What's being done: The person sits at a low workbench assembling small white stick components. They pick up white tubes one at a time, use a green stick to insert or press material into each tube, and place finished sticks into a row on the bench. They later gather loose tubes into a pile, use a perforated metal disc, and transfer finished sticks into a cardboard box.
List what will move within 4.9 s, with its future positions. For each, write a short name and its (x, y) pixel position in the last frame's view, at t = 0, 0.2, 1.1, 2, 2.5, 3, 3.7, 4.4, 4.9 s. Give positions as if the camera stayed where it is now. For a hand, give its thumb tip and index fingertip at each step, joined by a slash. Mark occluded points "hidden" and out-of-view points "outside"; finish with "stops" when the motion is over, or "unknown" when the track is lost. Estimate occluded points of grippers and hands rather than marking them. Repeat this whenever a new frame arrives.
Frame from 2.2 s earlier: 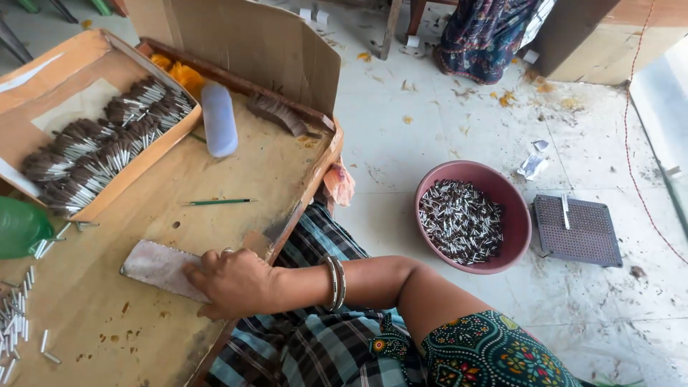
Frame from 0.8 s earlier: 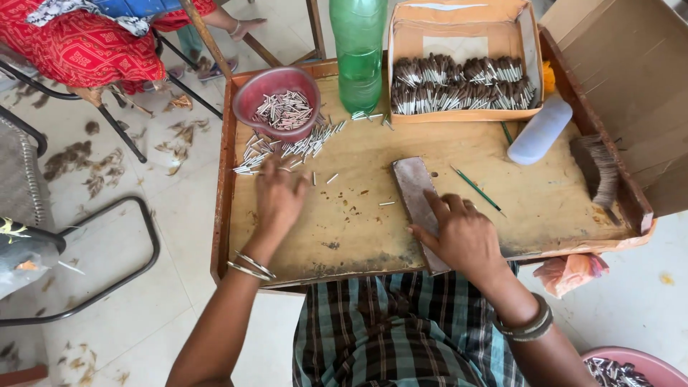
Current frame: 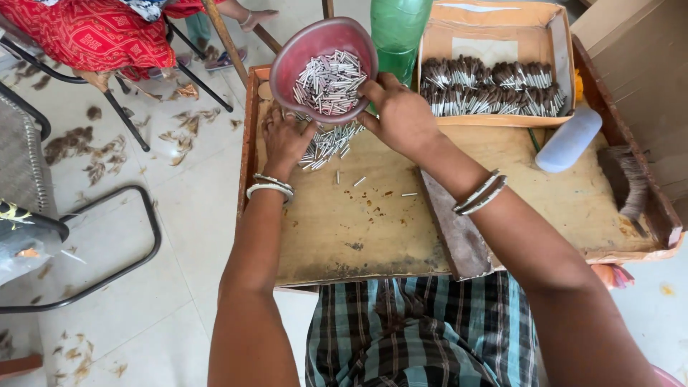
small pink plastic bowl: (324, 73) (337, 84) (341, 155) (304, 103) (291, 98) (304, 105) (304, 111) (311, 112) (316, 112)
pile of small white tubes: (326, 144) (325, 162) (339, 201) (345, 197) (343, 187) stops
left hand: (319, 122)/(290, 100) (345, 135)/(330, 109) (359, 232)/(301, 186) (324, 198)/(306, 171) (335, 176)/(317, 150) (299, 145)/(302, 129) (302, 153)/(306, 139) (309, 156)/(313, 143) (313, 157)/(316, 143)
right hand: (360, 116)/(364, 90) (378, 129)/(381, 100) (373, 190)/(379, 177) (326, 138)/(335, 116) (345, 147)/(356, 132) (353, 149)/(367, 137) (348, 162)/(358, 147) (344, 179)/(352, 163) (363, 167)/(365, 159)

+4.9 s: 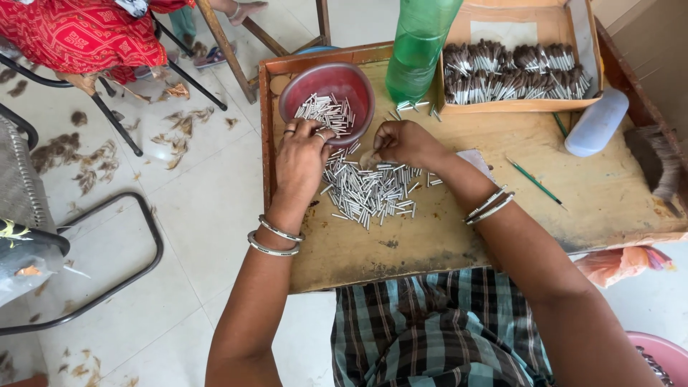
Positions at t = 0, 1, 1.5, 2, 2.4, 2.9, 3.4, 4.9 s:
small pink plastic bowl: (327, 104) (280, 124) (306, 101) stops
bundle of brown bristles: (658, 164) (658, 164) (658, 164) (658, 164) (658, 164) (658, 164) (658, 164) (642, 140)
left hand: (329, 148)/(331, 134) (297, 161)/(288, 141) (608, 177)/(609, 143) (640, 142)/(625, 128) (625, 142)/(613, 128) (621, 146)/(611, 132) (616, 144)/(609, 131) (599, 121)/(596, 117)
right hand: (377, 158)/(378, 150) (471, 175)/(467, 149) (644, 193)/(652, 156) (659, 182)/(665, 156) outside (683, 170)/(686, 153) (649, 180)/(642, 170) (628, 171)/(616, 136)

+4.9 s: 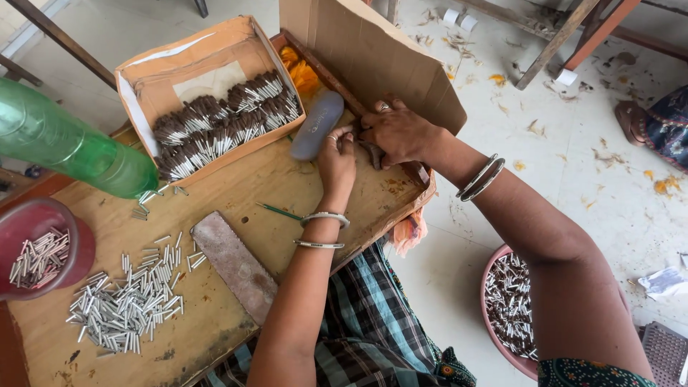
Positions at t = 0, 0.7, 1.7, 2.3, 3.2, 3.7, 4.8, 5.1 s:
flat rectangular stone block: (237, 267) (237, 267) (237, 267) (237, 267) (237, 267) (237, 267) (174, 294) (134, 318)
bundle of brown bristles: (371, 148) (385, 169) (388, 165) (325, 211) (202, 344) (234, 321) (226, 301) (224, 303)
left hand: (349, 133)/(347, 127) (359, 136)/(355, 133) (326, 185)/(322, 151) (167, 375)/(133, 360) (164, 384)/(138, 368) (161, 382)/(143, 360) (181, 323)/(189, 277) (180, 320)/(185, 275)
right hand: (387, 170)/(364, 142) (404, 195)/(379, 164) (397, 181)/(387, 165) (330, 234)/(312, 215) (234, 334)/(181, 336) (235, 341)/(235, 301) (261, 321)/(227, 272) (245, 318)/(206, 282)

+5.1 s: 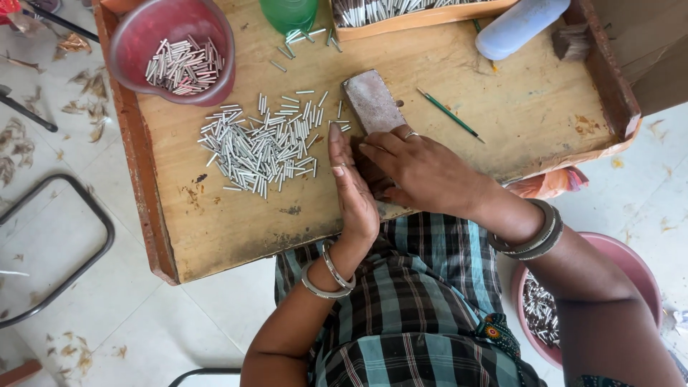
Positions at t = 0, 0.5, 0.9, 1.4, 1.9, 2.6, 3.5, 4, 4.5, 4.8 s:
bundle of brown bristles: (371, 172) (358, 167) (362, 167) (376, 171) (378, 172) (360, 141) stops
left hand: (334, 169)/(330, 127) (367, 191)/(337, 131) (380, 185)/(339, 120) (357, 161)/(343, 124) (321, 111)/(320, 89) (294, 169)/(297, 124) (342, 223)/(340, 166) (341, 221)/(342, 166) (297, 264)/(304, 236) (275, 297)/(279, 270)
right hand: (385, 196)/(362, 141) (376, 186)/(371, 164) (382, 182)/(361, 155) (384, 120)/(375, 94) (364, 139)/(359, 129) (389, 194)/(377, 172) (397, 203)/(398, 190) (391, 205)/(393, 194) (288, 285)/(266, 258) (289, 273)/(274, 242)

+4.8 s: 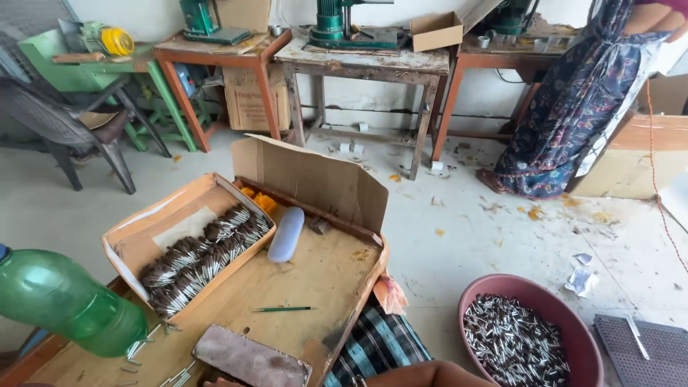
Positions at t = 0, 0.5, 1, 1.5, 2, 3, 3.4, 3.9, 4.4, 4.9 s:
small white tube: hidden hidden hidden hidden hidden hidden hidden (334, 275) (334, 288) (337, 298)
small tuft of brown bristles: hidden hidden hidden hidden (342, 253) (338, 274) (340, 260) (352, 268) (353, 287) (355, 294)
left hand: outside/(236, 356) (245, 303)/(244, 239) (264, 305)/(256, 245) (328, 259)/(302, 217) (331, 259)/(308, 218) (329, 276)/(332, 278) (244, 246)/(238, 243) (338, 280)/(336, 268) (337, 288)/(332, 280) (342, 301)/(317, 277)
right hand: (245, 369)/(223, 336) (353, 244)/(344, 235) (336, 258)/(331, 248) (337, 257)/(318, 235) (348, 252)/(346, 244) (335, 277)/(336, 274) (335, 260)/(338, 256) (352, 270)/(352, 267) (353, 286)/(353, 280) (360, 306)/(354, 291)

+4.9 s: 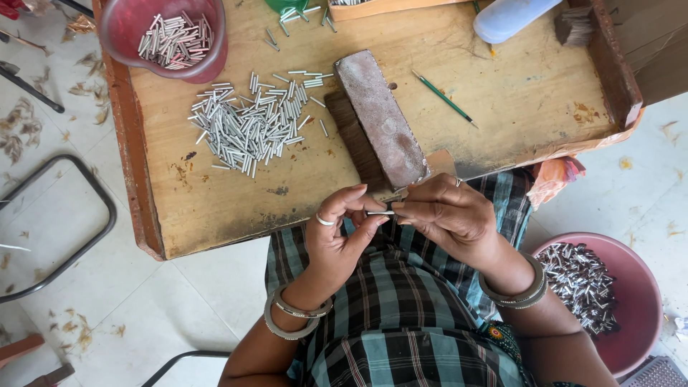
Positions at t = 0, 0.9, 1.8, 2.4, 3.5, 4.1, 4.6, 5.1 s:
small white tube: (378, 213) (350, 182) hidden hidden hidden hidden hidden hidden
small white tube: hidden hidden hidden hidden (330, 148) (378, 199) (381, 211) (390, 222)
small tuft of brown bristles: hidden hidden hidden (395, 203) (393, 165) (394, 197) (399, 212) (404, 223)
left hand: (382, 220)/(363, 186) (357, 187)/(348, 164) (374, 174)/(360, 117) (388, 205)/(387, 193) (328, 153)/(322, 145) (378, 205)/(380, 195) (381, 213)/(375, 198) (382, 226)/(368, 199)
right hand: (400, 227)/(398, 208) (387, 201)/(386, 189) (381, 169)/(377, 150) (397, 215)/(390, 203) (388, 168)/(391, 164) (394, 199)/(399, 195) (402, 222)/(400, 207) (400, 235)/(401, 216)

